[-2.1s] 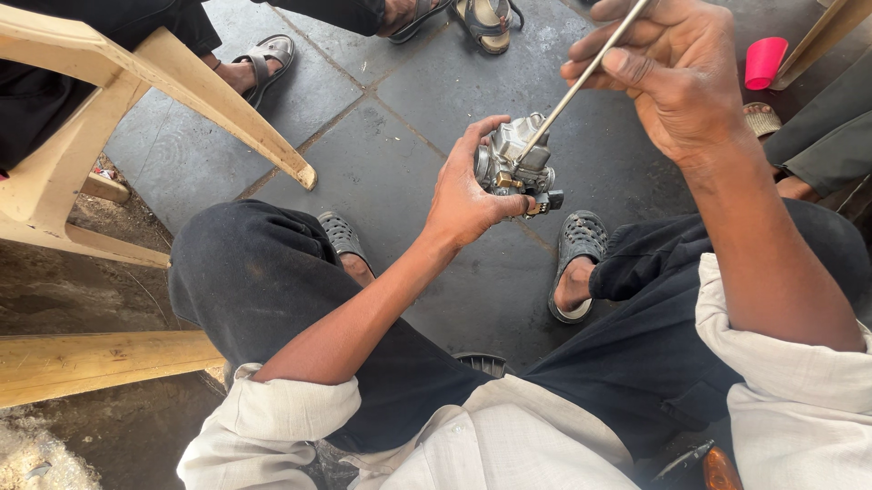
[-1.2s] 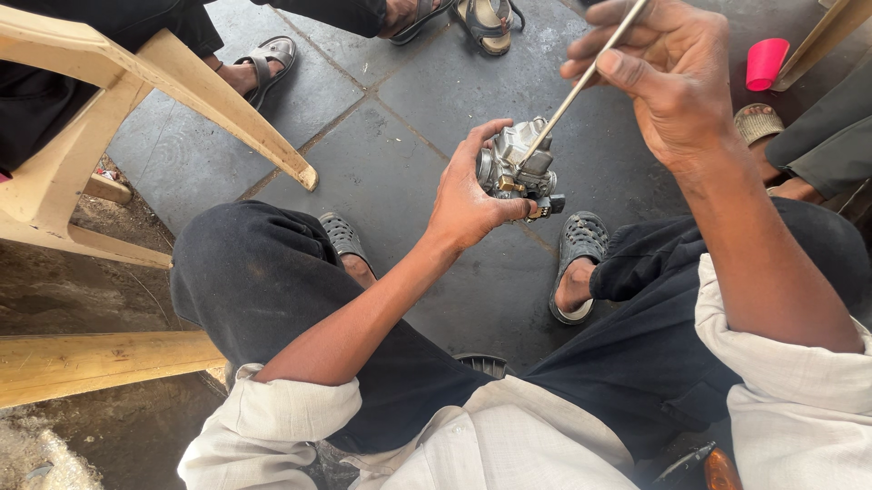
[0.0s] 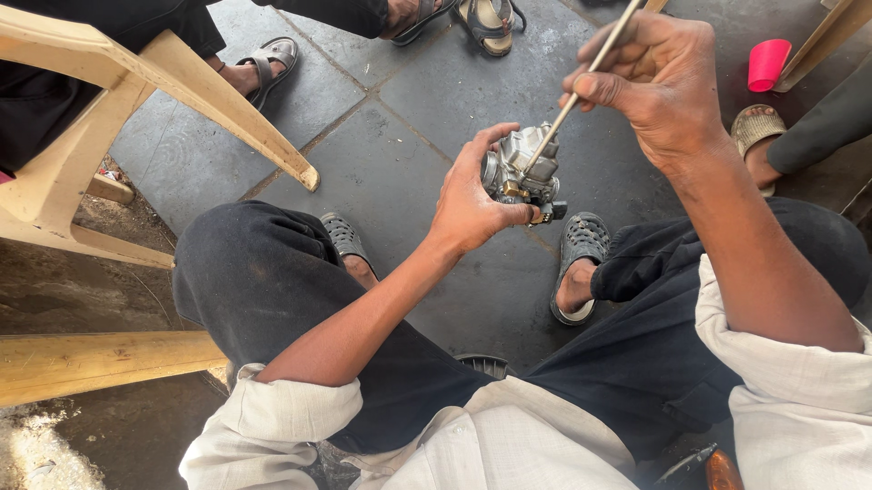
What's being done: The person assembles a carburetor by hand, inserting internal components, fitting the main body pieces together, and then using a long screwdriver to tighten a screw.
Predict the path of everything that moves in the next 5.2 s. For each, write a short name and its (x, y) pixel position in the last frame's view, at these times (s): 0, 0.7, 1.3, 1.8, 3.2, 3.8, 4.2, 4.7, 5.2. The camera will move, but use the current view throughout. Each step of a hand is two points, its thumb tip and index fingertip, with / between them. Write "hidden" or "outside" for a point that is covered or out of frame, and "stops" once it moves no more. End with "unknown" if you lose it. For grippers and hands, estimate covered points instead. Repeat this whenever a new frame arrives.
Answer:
silver metal carburetor: (522, 170) (521, 171) (521, 171) (524, 144) (544, 169) (493, 158) (443, 138) (451, 129) (473, 135)
long screwdriver with green handle: (599, 57) (605, 61) (595, 59) (607, 57) hidden hidden hidden hidden (505, 227)
left hand: (535, 220)/(515, 127) (535, 223)/(514, 129) (537, 223)/(515, 128) (550, 196)/(492, 103) (509, 177)/(527, 142) (509, 176)/(484, 128) (466, 161)/(423, 112) (472, 153)/(428, 98) (490, 160)/(451, 107)
right hand: (576, 75)/(583, 53) (575, 84)/(578, 66) (559, 85)/(580, 77) (622, 45)/(600, 68) (592, 129)/(518, 116) (480, 106)/(491, 107) (406, 223)/(401, 205) (409, 236)/(410, 200) (475, 275)/(455, 253)

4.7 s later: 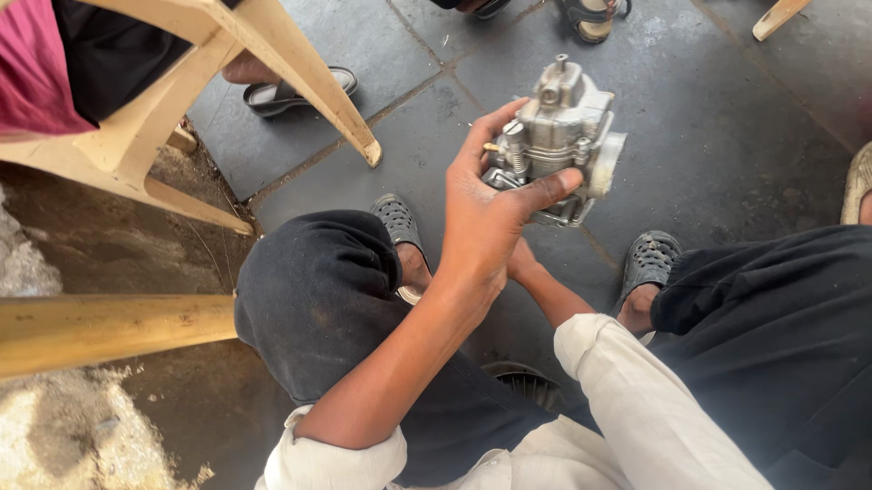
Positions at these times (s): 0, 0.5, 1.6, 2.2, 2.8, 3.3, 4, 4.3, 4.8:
silver metal carburetor: (556, 143) (577, 151) (587, 176) (606, 216) (602, 215) (600, 213) stops
long screwdriver with green handle: hidden (562, 234) (810, 157) (784, 119) (794, 111) (791, 111) (808, 126) (810, 131) (815, 129)
left hand: (578, 176)/(534, 102) (595, 185)/(555, 115) (597, 204)/(572, 133) (614, 257)/(605, 174) (612, 255)/(601, 174) stops
right hand: (464, 232)/(472, 195) (520, 279)/(504, 252) outside/(843, 123) outside/(871, 94) outside outside (841, 90)/(835, 84) (844, 121)/(821, 110) (791, 137)/(799, 110)

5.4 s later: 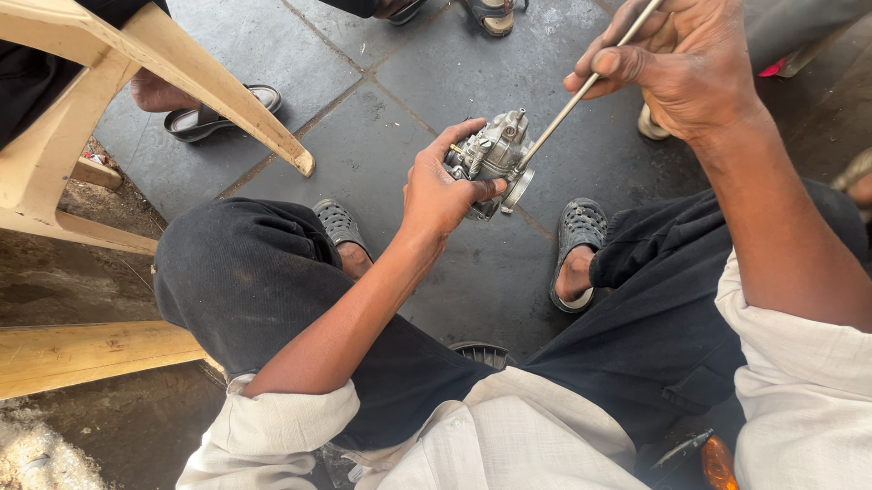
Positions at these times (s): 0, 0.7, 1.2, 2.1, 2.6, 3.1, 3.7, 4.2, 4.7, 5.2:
silver metal carburetor: (490, 161) (489, 161) (490, 162) (487, 161) (497, 152) (517, 146) (515, 141) stops
long screwdriver with green handle: (617, 50) (615, 46) (616, 49) (614, 52) (626, 45) (647, 34) (653, 35) stops
left hand: (508, 194)/(485, 126) (507, 194)/(482, 126) (507, 193)/(481, 125) (505, 188)/(480, 124) (512, 190)/(473, 109) (522, 185)/(495, 112) (522, 180)/(507, 110) (522, 180)/(513, 108) (522, 182)/(509, 110) (518, 181)/(506, 109)
right hand: (597, 55)/(602, 46) (608, 59)/(594, 31) (585, 63)/(594, 55) (581, 73)/(584, 69) (615, 31)/(621, 41) (625, 39)/(624, 44) (626, 35)/(632, 38) (626, 41)/(632, 38) (629, 47)/(630, 31) (620, 46)/(625, 38)

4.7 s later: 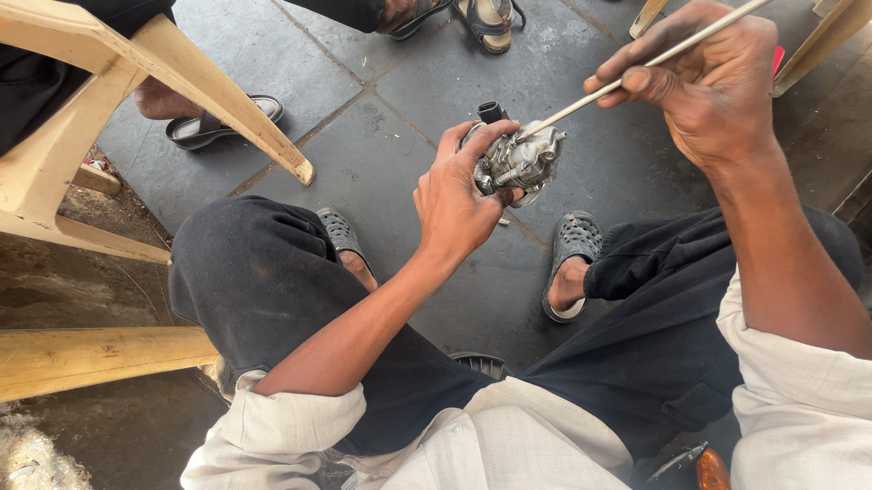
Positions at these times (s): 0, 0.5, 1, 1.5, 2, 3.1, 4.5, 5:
silver metal carburetor: (516, 158) (513, 157) (516, 160) (516, 160) (514, 160) (513, 166) (521, 181) (520, 176)
long screwdriver with green handle: (661, 59) (658, 61) (654, 57) (653, 58) (653, 61) (650, 61) (696, 53) (716, 56)
left hand: (524, 195)/(513, 126) (520, 195)/(510, 125) (521, 198)/(512, 129) (520, 198)/(511, 128) (519, 198)/(508, 128) (518, 203)/(510, 132) (524, 216)/(519, 151) (524, 214)/(520, 146)
right hand: (633, 71)/(633, 56) (624, 70)/(627, 62) (617, 74)/(623, 44) (608, 82)/(612, 57) (605, 93)/(606, 72) (624, 73)/(611, 50) outside outside

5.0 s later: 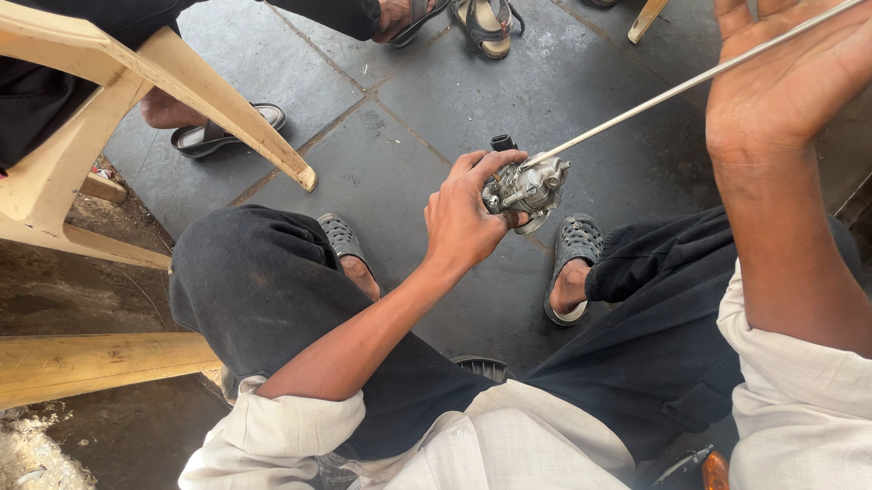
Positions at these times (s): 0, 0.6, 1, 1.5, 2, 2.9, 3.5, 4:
silver metal carburetor: (523, 185) (515, 184) (510, 185) (505, 180) (518, 183) (519, 183) (514, 179) (511, 183)
long screwdriver with green handle: (715, 71) (709, 73) (708, 76) (700, 81) (700, 73) (706, 84) (710, 93) (708, 103)
left hand: (527, 222)/(523, 155) (518, 217)/(513, 153) (512, 220)/(507, 156) (509, 212)/(504, 146) (518, 220)/(517, 150) (521, 221)/(521, 151) (515, 218)/(515, 146) (512, 221)/(515, 152)
right hand: outside outside outside/(861, 33) (870, 43)/(852, 25) (866, 35)/(846, 28) (858, 35)/(835, 45) (847, 41)/(828, 58) outside/(854, 45)

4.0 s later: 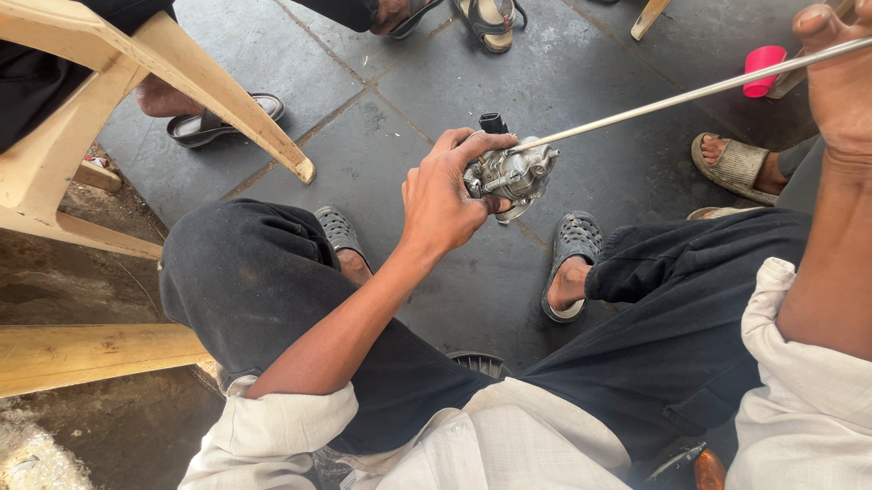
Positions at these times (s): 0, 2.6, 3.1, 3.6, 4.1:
silver metal carburetor: (510, 171) (473, 175) (472, 181) (472, 181) (487, 169)
long screwdriver with green handle: (715, 87) hidden (614, 77) (620, 76) (652, 71)
left hand: (511, 211)/(514, 139) (484, 203)/(471, 144) (483, 208)/(470, 154) (484, 209)/(472, 151) (497, 195)/(477, 135)

